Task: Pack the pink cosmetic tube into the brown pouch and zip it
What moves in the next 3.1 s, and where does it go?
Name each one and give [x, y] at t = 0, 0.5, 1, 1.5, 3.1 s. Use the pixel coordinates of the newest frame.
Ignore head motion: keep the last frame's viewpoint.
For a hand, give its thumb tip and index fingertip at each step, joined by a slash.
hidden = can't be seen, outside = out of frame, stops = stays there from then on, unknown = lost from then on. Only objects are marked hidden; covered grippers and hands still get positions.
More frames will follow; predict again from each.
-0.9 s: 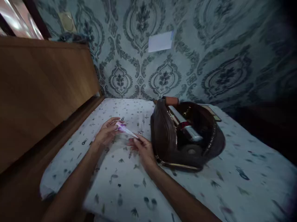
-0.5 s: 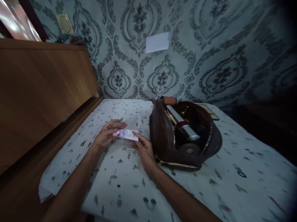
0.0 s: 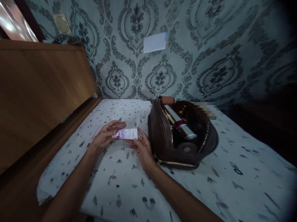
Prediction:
white and pink patterned tube: [126, 134] [128, 134] [128, 135] [124, 134] [129, 111]
left hand: [118, 132]/[121, 123] [121, 137]/[126, 128] [125, 137]/[128, 131] [124, 131]/[124, 129] [130, 106]/[122, 103]
right hand: [134, 138]/[137, 127] [134, 136]/[135, 132] [134, 136]/[134, 133] [133, 137]/[132, 135] [134, 138]/[131, 138]

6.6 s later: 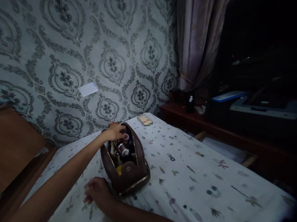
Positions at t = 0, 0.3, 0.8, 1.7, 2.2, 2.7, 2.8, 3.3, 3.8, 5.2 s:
plain pale pink cosmetic tube: hidden hidden hidden hidden hidden [36, 219] [36, 219] [40, 211] [63, 201] [75, 186]
left hand: [126, 136]/[125, 135] [125, 134]/[125, 134] [113, 131]/[116, 131] [98, 129]/[103, 126] [80, 155]/[81, 153] [28, 202]/[30, 200] [27, 208]/[28, 208] [41, 219]/[37, 214] [50, 197]/[54, 189] [69, 176]/[73, 173]
right hand: [81, 188]/[86, 188] [80, 188]/[86, 188] [81, 187]/[87, 187] [83, 184]/[89, 189] [84, 183]/[89, 191] [83, 184]/[85, 192] [82, 184]/[85, 192] [82, 185]/[85, 191] [81, 189]/[83, 186] [76, 205]/[82, 184]

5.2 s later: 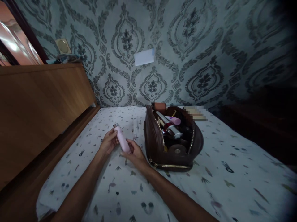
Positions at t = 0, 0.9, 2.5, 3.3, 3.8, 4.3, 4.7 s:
plain pale pink cosmetic tube: [122, 139] [127, 137] [157, 114] [166, 116] [168, 117] [169, 118] [167, 119]
left hand: [119, 131]/[119, 129] [123, 122]/[125, 124] [163, 91]/[157, 89] [175, 102]/[169, 103] unknown
right hand: [121, 152]/[124, 140] [132, 139]/[125, 140] [136, 135]/[126, 143] [134, 139]/[124, 143] [134, 140]/[124, 143] [134, 136]/[125, 143] [134, 136]/[125, 143]

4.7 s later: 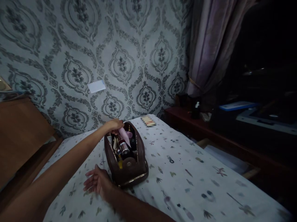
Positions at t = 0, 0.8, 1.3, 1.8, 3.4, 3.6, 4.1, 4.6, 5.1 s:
left hand: [126, 128]/[122, 130] [127, 129]/[125, 130] [122, 127]/[122, 128] [102, 128]/[104, 126] [116, 120]/[119, 122] [116, 121]/[118, 123] [115, 118]/[116, 118] [116, 115]/[118, 116] [116, 117]/[115, 112]
right hand: [97, 162]/[86, 176] [97, 162]/[86, 176] [88, 167]/[82, 182] [85, 185]/[77, 193] [130, 121]/[128, 121] [130, 121]/[128, 121] [129, 121]/[127, 121] stops

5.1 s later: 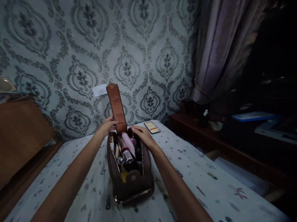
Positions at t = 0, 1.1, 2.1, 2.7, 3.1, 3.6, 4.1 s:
left hand: [119, 122]/[118, 116] [122, 129]/[124, 125] [114, 131]/[117, 129] [124, 155]/[123, 160] [122, 154]/[120, 161] [119, 153]/[120, 160] [121, 159]/[121, 165]
right hand: [131, 129]/[129, 127] [125, 135]/[120, 123] [125, 137]/[122, 130] [127, 140]/[122, 132] [140, 144]/[137, 139] [137, 182]/[132, 161] [133, 180]/[131, 171]

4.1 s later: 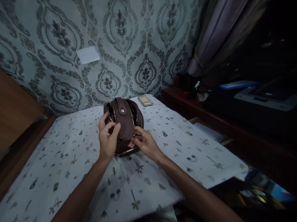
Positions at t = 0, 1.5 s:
left hand: [118, 123]/[119, 128] [106, 104]/[104, 102]

